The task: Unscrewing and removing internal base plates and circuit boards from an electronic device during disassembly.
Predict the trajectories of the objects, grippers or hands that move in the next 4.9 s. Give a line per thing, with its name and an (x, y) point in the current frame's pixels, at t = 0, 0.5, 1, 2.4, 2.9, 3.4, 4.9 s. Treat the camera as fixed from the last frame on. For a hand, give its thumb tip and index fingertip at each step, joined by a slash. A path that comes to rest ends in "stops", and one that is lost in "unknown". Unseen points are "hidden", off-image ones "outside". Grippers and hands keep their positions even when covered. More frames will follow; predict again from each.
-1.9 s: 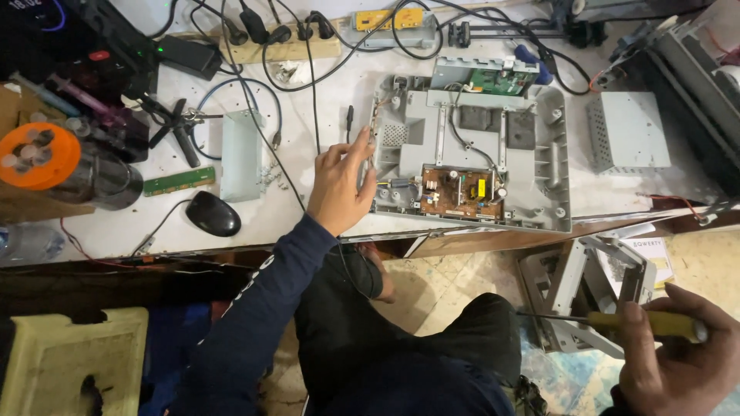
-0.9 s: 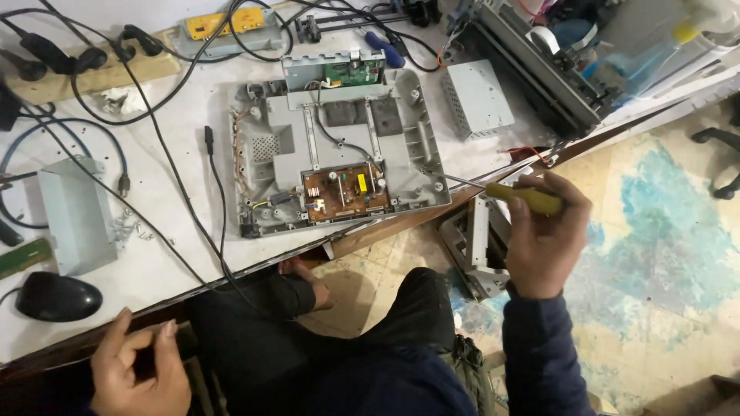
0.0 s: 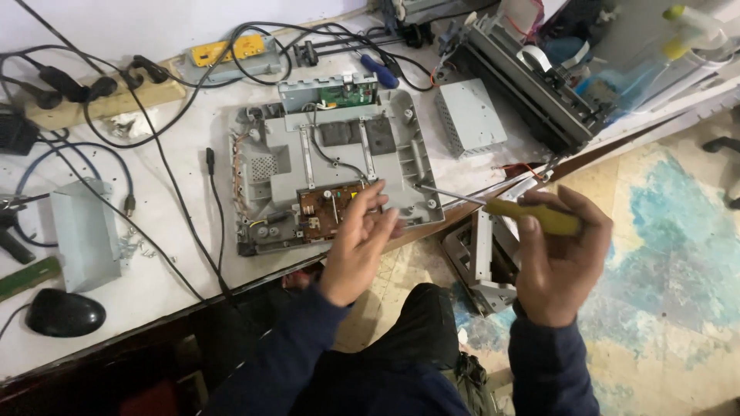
yellow-handled screwdriver: (515, 211) (520, 240) (487, 206) hidden hidden hidden (451, 165)
left hand: (392, 217)/(382, 185) (386, 227)/(397, 216) (357, 291)/(368, 281) (185, 252)/(200, 237) (142, 237)/(145, 235) (142, 237)/(144, 237) (258, 311)/(248, 296)
right hand: (527, 212)/(563, 190) (542, 245)/(576, 223) (492, 209)/(517, 189) unknown

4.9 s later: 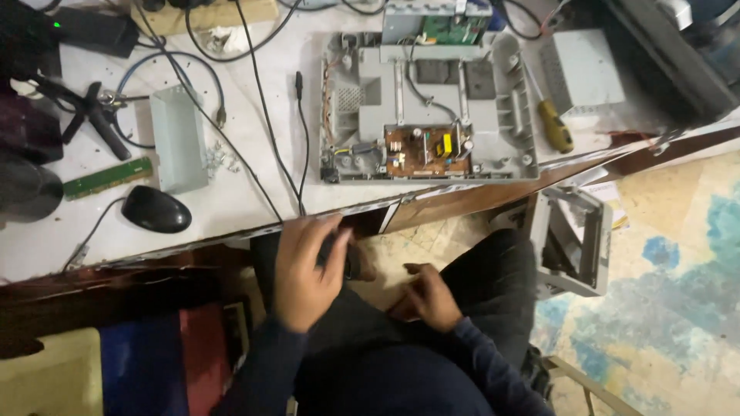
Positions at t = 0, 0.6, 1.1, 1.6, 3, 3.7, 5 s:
left hand: (349, 232)/(342, 213) (396, 158)/(399, 157) (395, 154)/(391, 159) (395, 160)/(395, 151) (389, 161)/(387, 172) (403, 160)/(393, 166) (387, 255)/(392, 245)
right hand: (407, 289)/(411, 269) (404, 288)/(406, 280) (406, 289)/(403, 284) (407, 289)/(404, 284) (407, 290)/(404, 284) (406, 290)/(403, 284) (412, 165)/(420, 165)

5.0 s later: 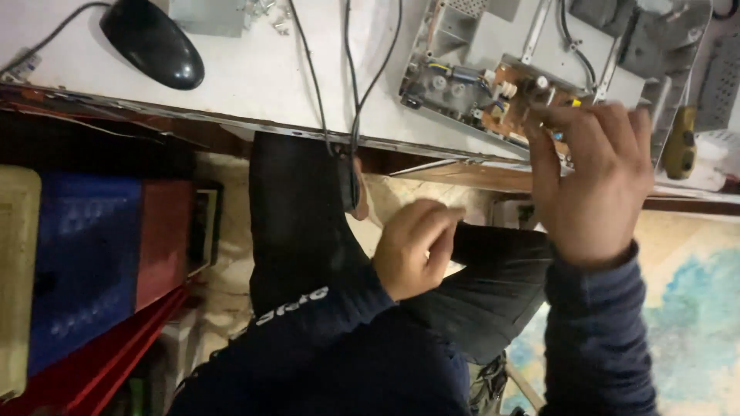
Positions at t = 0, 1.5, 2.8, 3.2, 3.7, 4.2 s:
left hand: (449, 222)/(462, 212) (455, 168)/(476, 127) (466, 175)/(479, 133) (431, 117)/(438, 90) (439, 147)/(440, 99) (460, 281)/(436, 284)
right hand: (529, 122)/(541, 126) (501, 112)/(510, 102) (455, 248)/(473, 223) (394, 265)/(406, 243) (395, 258)/(402, 244) (399, 261)/(402, 250)

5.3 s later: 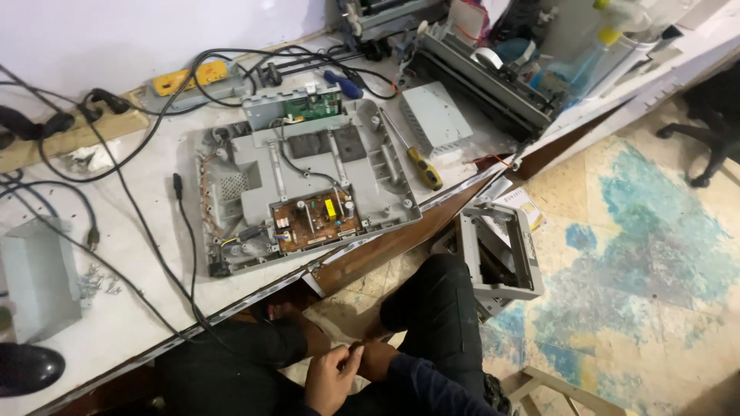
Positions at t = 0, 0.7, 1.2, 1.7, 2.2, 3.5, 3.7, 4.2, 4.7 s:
left hand: (359, 348)/(338, 371) (367, 358)/(355, 365) (363, 357)/(357, 363) (366, 359)/(357, 363) (358, 351)/(354, 361) (340, 341)/(335, 321) (341, 342)/(330, 318) (328, 344)/(324, 323) (325, 352)/(320, 321)
right hand: (347, 366)/(353, 358) (352, 365)/(352, 356) (351, 366)/(353, 361) (359, 365)/(357, 358) (352, 351)/(344, 342) (345, 350)/(350, 344) (345, 351)/(352, 350) (348, 348)/(349, 337) (445, 215)/(453, 201)

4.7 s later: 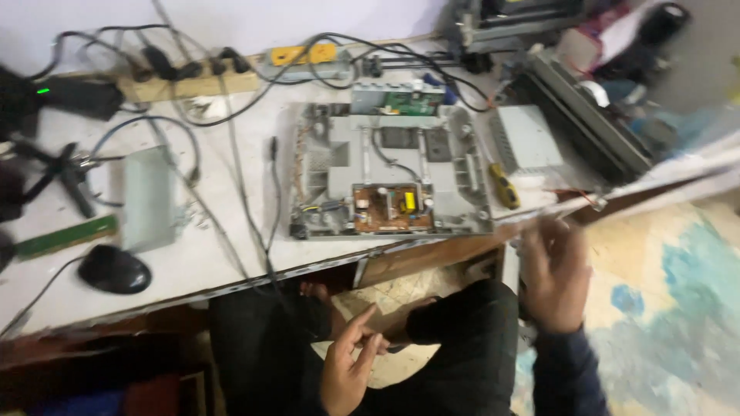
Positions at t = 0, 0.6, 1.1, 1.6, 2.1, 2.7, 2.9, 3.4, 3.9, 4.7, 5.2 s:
perforated metal shield cover: (525, 140) (525, 140) (525, 140) (525, 140) (525, 140) (525, 140) (525, 140) (524, 134) (517, 143) (397, 203) (390, 203)
dark printer roller assembly: (580, 116) (581, 110) (577, 106) (576, 103) (580, 98) (590, 126) stops
left hand: (378, 335)/(376, 305) (375, 338)/(375, 325) (385, 342)/(386, 328) (392, 340)/(393, 328) (430, 244)/(437, 241) (396, 314)/(397, 300) (383, 325)/(380, 313) (387, 330)/(384, 326) (397, 330)/(394, 326) (386, 334)/(396, 309) (385, 338)/(397, 302)
right hand: (533, 233)/(542, 222) (579, 98)/(588, 90) (571, 99)/(586, 99) (571, 101)/(589, 104) (573, 101)/(592, 100) (674, 152)/(701, 140) (645, 243)/(667, 233) (503, 146)/(556, 129) (518, 188)/(546, 113) (415, 241)/(402, 161) (405, 237)/(388, 171)

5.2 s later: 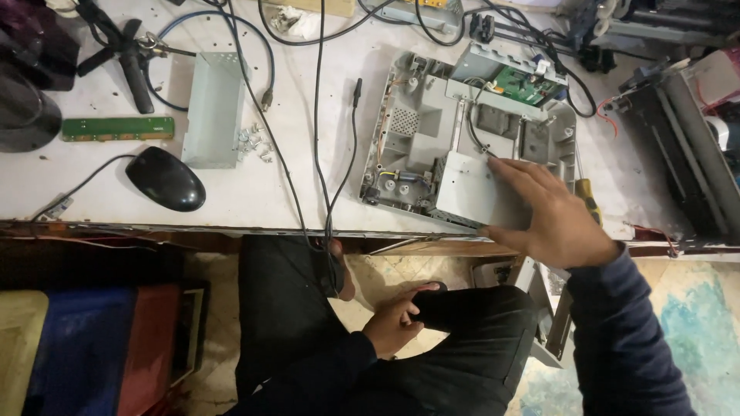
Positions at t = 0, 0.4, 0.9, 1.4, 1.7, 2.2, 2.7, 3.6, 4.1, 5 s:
yellow-handled screwdriver: (586, 194) (586, 194) (586, 194) (586, 194) (586, 194) (586, 194) (586, 194) (591, 263) (595, 313) (600, 289)
left hand: (417, 323)/(438, 291) (419, 323)/(440, 316) (457, 325)/(463, 304) (500, 234)/(521, 158) (495, 225)/(509, 165) (503, 232)/(524, 172) (245, 188)/(245, 171) (268, 167)/(267, 153) (265, 159)/(267, 155) (400, 175)/(398, 175)
right hand: (487, 235)/(492, 158) (484, 232)/(486, 159) (597, 193)/(600, 171) (479, 305)/(475, 297) (423, 315)/(421, 311) (464, 308)/(470, 298) (612, 201)/(624, 193) unknown

